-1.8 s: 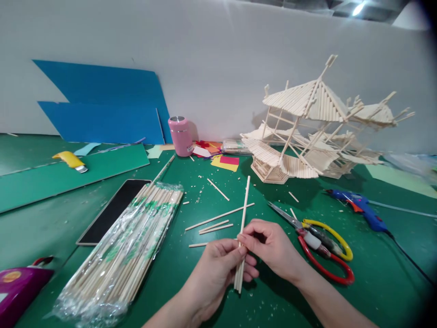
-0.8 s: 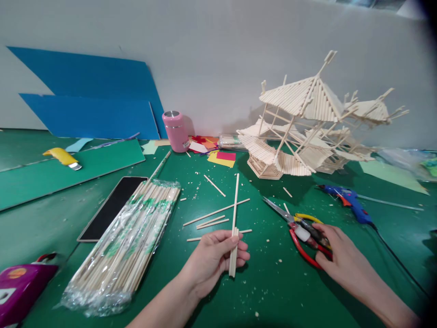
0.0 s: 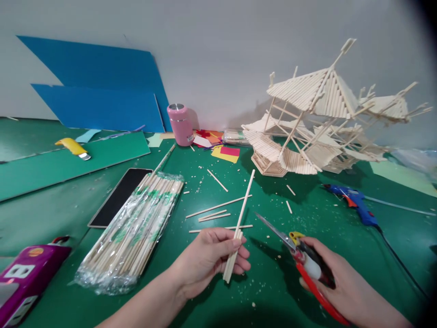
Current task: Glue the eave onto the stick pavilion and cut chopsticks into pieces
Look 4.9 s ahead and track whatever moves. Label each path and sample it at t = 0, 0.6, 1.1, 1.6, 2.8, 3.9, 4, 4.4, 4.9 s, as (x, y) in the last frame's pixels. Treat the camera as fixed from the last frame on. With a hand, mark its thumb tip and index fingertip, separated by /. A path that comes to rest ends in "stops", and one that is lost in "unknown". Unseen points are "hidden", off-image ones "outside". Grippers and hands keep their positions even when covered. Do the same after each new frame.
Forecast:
red and yellow handled scissors: (305, 258) (303, 278) (303, 284) (302, 282) (285, 242) (307, 257) stops
long wooden chopstick: (240, 223) (243, 227) (245, 231) (246, 231) (258, 217) (267, 233) (267, 232) (260, 232) (258, 230)
short chopstick piece: (233, 257) (233, 261) (233, 266) (234, 264) (233, 216) hidden hidden hidden (234, 258)
left hand: (244, 240)/(248, 246) (247, 243)/(251, 252) (248, 250)/(251, 258) (249, 247)/(252, 257) (222, 227)/(230, 211) (243, 238)/(246, 222) (243, 237)/(246, 221) (237, 236)/(242, 242) (254, 244)/(251, 261)
right hand: (299, 273)/(292, 245) (303, 301)/(286, 264) (309, 303)/(288, 281) (307, 303)/(292, 290) (261, 249)/(264, 234) (249, 219)/(252, 235) (249, 219)/(254, 236) (245, 224)/(250, 237) (245, 232)/(249, 241)

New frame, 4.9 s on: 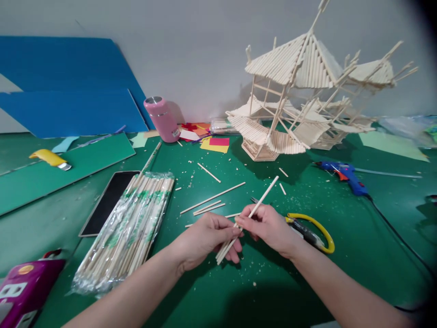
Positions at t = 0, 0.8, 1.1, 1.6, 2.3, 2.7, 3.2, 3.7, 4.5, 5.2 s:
long wooden chopstick: (250, 216) (243, 210) (244, 211) (244, 210) (245, 209) (249, 206) (250, 206) (252, 205) (253, 205) (245, 210)
short chopstick piece: (227, 246) (234, 238) (235, 238) (235, 237) (232, 244) (240, 233) (242, 233) (248, 235) (248, 233) (236, 242)
short chopstick piece: (225, 244) (233, 237) (233, 237) (233, 236) (230, 244) (238, 232) (240, 232) (246, 235) (246, 233) (234, 242)
left hand: (246, 230)/(245, 246) (244, 225)/(249, 232) (244, 226)/(248, 232) (243, 225)/(248, 230) (245, 224)/(248, 230) (245, 233)/(252, 232) (247, 237)/(253, 233) (256, 260)/(261, 233) (257, 264)/(260, 232) (246, 229)/(250, 235)
right hand: (237, 220)/(242, 228) (240, 213)/(235, 217) (241, 212)/(236, 216) (241, 211)/(235, 215) (235, 220)/(237, 224) (242, 210)/(243, 216) (243, 208)/(244, 215) (246, 209)/(249, 217) (246, 208)/(250, 217) (238, 223)/(237, 226)

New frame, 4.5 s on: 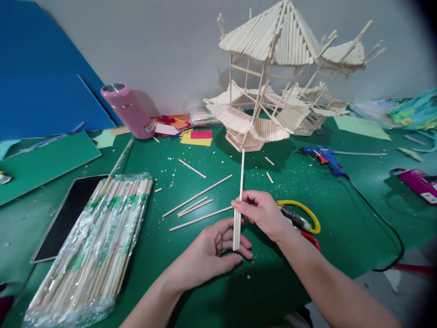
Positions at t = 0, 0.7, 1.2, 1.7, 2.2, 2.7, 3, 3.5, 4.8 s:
red and yellow handled scissors: (296, 220) (296, 220) (296, 220) (296, 220) (281, 220) (289, 221) (287, 232) (288, 236) (290, 237)
long wooden chopstick: (240, 199) (232, 205) (235, 205) (230, 207) (221, 206) (216, 205) (218, 206) (221, 211) (225, 211)
short chopstick piece: (237, 230) (225, 241) (225, 232) (220, 243) (216, 235) (210, 237) (211, 238) (214, 241) (216, 242)
short chopstick piece: (235, 230) (223, 241) (220, 242) (217, 244) (214, 235) (208, 237) (209, 237) (211, 241) (213, 241)
left hand: (248, 260)/(249, 226) (234, 226)/(239, 231) (235, 225)/(242, 232) (231, 225)/(237, 228) (223, 217)/(227, 220) (218, 217)/(223, 221) (219, 221)/(225, 223) (224, 224)/(228, 232) (226, 226)/(230, 233)
right hand: (233, 203)/(238, 211) (225, 220)/(225, 223) (226, 219)/(228, 226) (225, 220)/(222, 220) (294, 231)/(283, 209) (297, 233)/(286, 213) (295, 244)/(283, 232) (294, 243)/(283, 238) (298, 249)/(285, 237)

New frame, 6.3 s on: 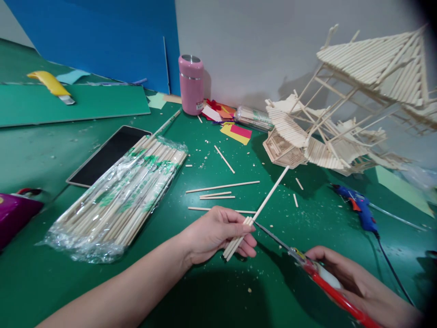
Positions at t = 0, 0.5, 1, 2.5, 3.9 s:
red and yellow handled scissors: (311, 268) (309, 268) (310, 268) (315, 276) (312, 270)
long wooden chopstick: (257, 214) (256, 214) (256, 213) (266, 224) (263, 218)
short chopstick piece: (238, 239) (238, 238) (239, 237) (247, 248) (245, 241)
short chopstick piece: (236, 237) (235, 237) (236, 237) (243, 245) (241, 239)
left hand: (255, 228)/(256, 239) (256, 227)/(256, 232) (256, 228)/(257, 232) (268, 237)/(268, 241) (266, 231)/(265, 234)
right hand: (320, 283)/(302, 264) (323, 284)/(303, 269) (322, 284)/(303, 267) (332, 293)/(308, 264) (330, 284)/(304, 260)

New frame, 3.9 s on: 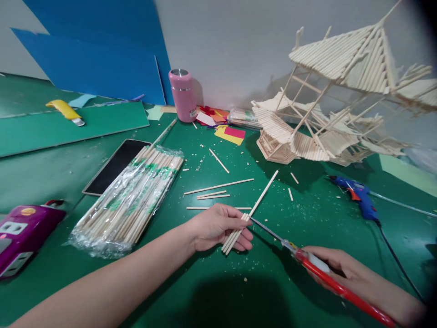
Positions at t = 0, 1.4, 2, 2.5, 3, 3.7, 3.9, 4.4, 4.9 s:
red and yellow handled scissors: (305, 259) (306, 259) (303, 255) (303, 247) (297, 251) (286, 254) stops
long wooden chopstick: (252, 212) (251, 213) (252, 210) (260, 192) (254, 193) (249, 199) stops
short chopstick piece: (236, 234) (232, 220) (234, 206) (241, 234) (237, 216) (230, 214) stops
left hand: (253, 224)/(255, 227) (232, 220)/(231, 228) (236, 210)/(241, 214) (236, 239)/(243, 237) (241, 218)/(239, 225) (237, 216)/(237, 222) stops
right hand: (319, 271)/(299, 251) (317, 269)/(299, 266) (313, 267)/(298, 259) (308, 260)/(292, 249) (300, 265)/(283, 253) (307, 282)/(275, 258) (310, 285)/(277, 259) (301, 281)/(274, 259) (298, 278)/(276, 258)

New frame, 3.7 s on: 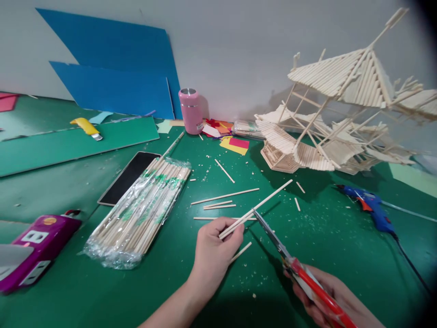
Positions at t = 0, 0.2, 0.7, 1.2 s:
right hand: (320, 298)/(285, 272) (324, 302)/(287, 273) (313, 297)/(284, 273) (311, 294)/(286, 272)

